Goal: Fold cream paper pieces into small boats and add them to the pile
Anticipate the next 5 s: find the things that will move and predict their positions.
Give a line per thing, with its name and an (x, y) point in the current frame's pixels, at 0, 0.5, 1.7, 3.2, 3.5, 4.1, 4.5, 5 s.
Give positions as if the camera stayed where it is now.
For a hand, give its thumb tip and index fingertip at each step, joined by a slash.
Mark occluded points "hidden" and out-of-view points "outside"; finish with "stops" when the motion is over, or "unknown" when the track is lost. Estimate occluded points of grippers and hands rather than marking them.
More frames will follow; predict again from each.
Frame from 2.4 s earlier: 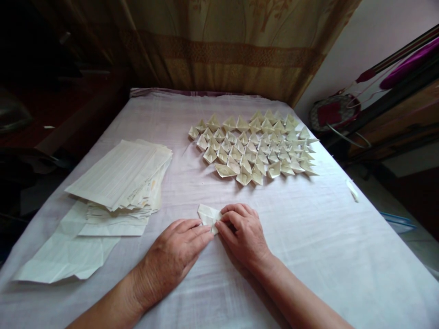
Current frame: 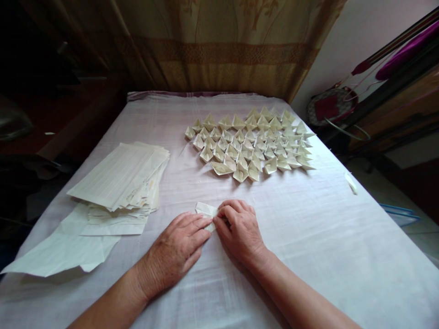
small folded cream paper: (208, 213) (208, 213) (211, 216) (210, 219) (214, 218) (216, 210) (210, 226) (215, 225)
left hand: (198, 243)/(212, 237) (200, 243)/(212, 238) (190, 243)/(209, 238) (207, 236)/(205, 231) (208, 230)/(203, 227) (202, 213)/(208, 214) (198, 221)/(207, 224) (207, 248)/(214, 224)
right hand: (217, 216)/(219, 220) (217, 216)/(218, 219) (218, 240)/(208, 235) (220, 251)/(211, 233) (227, 243)/(219, 231) (229, 203)/(219, 195) (230, 223)/(221, 218) (230, 226)/(220, 219)

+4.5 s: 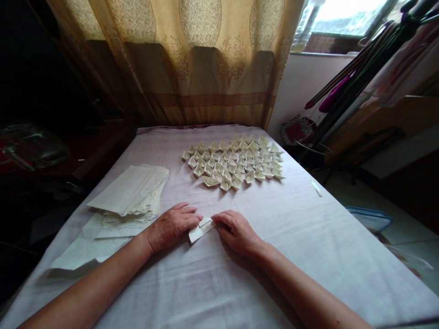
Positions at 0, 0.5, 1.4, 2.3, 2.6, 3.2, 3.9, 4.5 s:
left hand: (192, 224)/(200, 227) (200, 245)/(205, 225) (197, 236)/(203, 226) (190, 237)/(195, 232) (188, 233)/(189, 235) (188, 227)/(186, 233) (185, 230)/(190, 231) (180, 235)/(191, 232)
right hand: (219, 225)/(211, 221) (219, 227)/(210, 222) (213, 225)/(209, 227) (209, 227)/(206, 229) (209, 225)/(210, 229) (207, 218)/(211, 225) (203, 221)/(207, 221) (210, 218)/(211, 221)

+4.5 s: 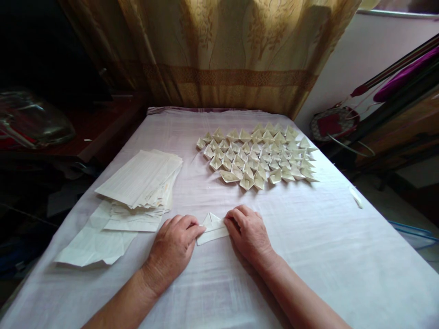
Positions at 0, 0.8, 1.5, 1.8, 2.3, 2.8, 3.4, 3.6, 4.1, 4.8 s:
small folded cream paper: (213, 228) (218, 228) (230, 208) (221, 217) (212, 230) (215, 226) stops
left hand: (193, 234)/(205, 232) (212, 221)/(216, 219) (228, 207)/(230, 198) (208, 219)/(217, 220) (202, 240)/(204, 242) (203, 232)/(200, 237) (202, 232)/(199, 236) (202, 232)/(199, 236) (203, 232)/(205, 233) (200, 233)/(204, 234)
right hand: (227, 218)/(227, 222) (233, 216)/(229, 208) (244, 211)/(236, 210) (230, 219)/(226, 220) (223, 235)/(219, 235) (228, 224)/(232, 230) (228, 223)/(233, 231) (228, 223)/(233, 231) (227, 225)/(226, 227) (232, 225)/(232, 226)

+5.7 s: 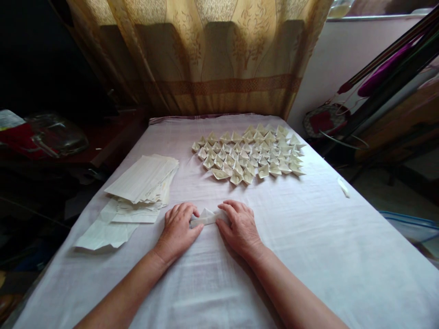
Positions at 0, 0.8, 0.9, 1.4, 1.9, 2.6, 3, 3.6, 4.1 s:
small folded cream paper: (207, 218) (206, 217) (206, 215) (207, 211) (203, 205) (211, 212) (209, 211) (205, 216) (201, 216)
left hand: (198, 225)/(198, 219) (206, 224)/(202, 224) (203, 223)/(203, 222) (200, 221)/(200, 221) (197, 213)/(190, 203) (206, 219)/(205, 220) (206, 222)/(206, 219) (204, 220)/(200, 223) (204, 214)/(202, 214)
right hand: (221, 219)/(219, 208) (214, 221)/(208, 226) (216, 220)/(209, 225) (216, 219)/(207, 223) (215, 220)/(217, 208) (208, 224)/(210, 218) (206, 224)/(210, 214) (212, 213)/(218, 209) (209, 213)/(212, 209)

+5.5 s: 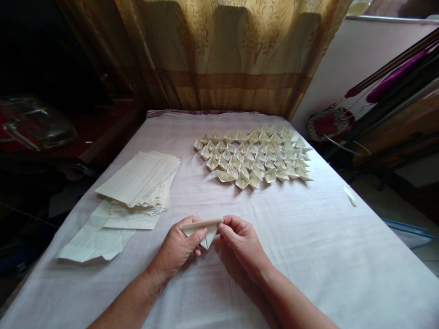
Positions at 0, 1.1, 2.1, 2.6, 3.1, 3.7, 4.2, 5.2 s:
left hand: (213, 228)/(205, 232) (196, 227)/(200, 226) (207, 227)/(211, 223) (207, 227)/(210, 225) (204, 233)/(208, 232) (195, 231)/(198, 227) (195, 225)/(199, 224) (198, 230)/(197, 231)
right hand: (216, 224)/(218, 231) (226, 227)/(222, 225) (220, 224)/(215, 225) (218, 225)/(212, 224) (223, 231)/(214, 227) (223, 230)/(218, 227) (223, 230)/(217, 228) (218, 230)/(215, 227)

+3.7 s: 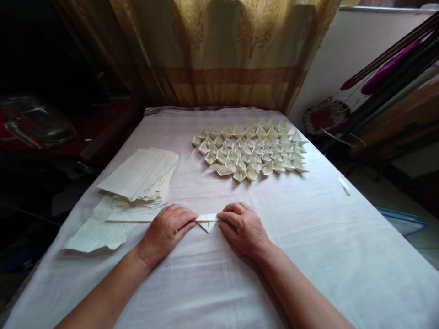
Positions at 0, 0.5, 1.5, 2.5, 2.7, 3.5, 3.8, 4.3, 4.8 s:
small folded cream paper: (207, 221) (207, 221) (207, 222) (210, 215) stops
left hand: (195, 222)/(198, 218) (194, 217)/(198, 215) (197, 221)/(197, 222) (201, 217)/(202, 213) (202, 213)/(201, 207) (212, 232)/(219, 224) (210, 233)/(221, 221) (210, 232)/(221, 221) (200, 226)/(209, 216)
right hand: (221, 221)/(216, 218) (221, 220)/(216, 219) (217, 221)/(213, 219) (219, 218)/(218, 216) (221, 217)/(221, 219) (230, 221)/(225, 223) (230, 231)/(223, 229) (231, 230)/(225, 231) (229, 231)/(225, 233)

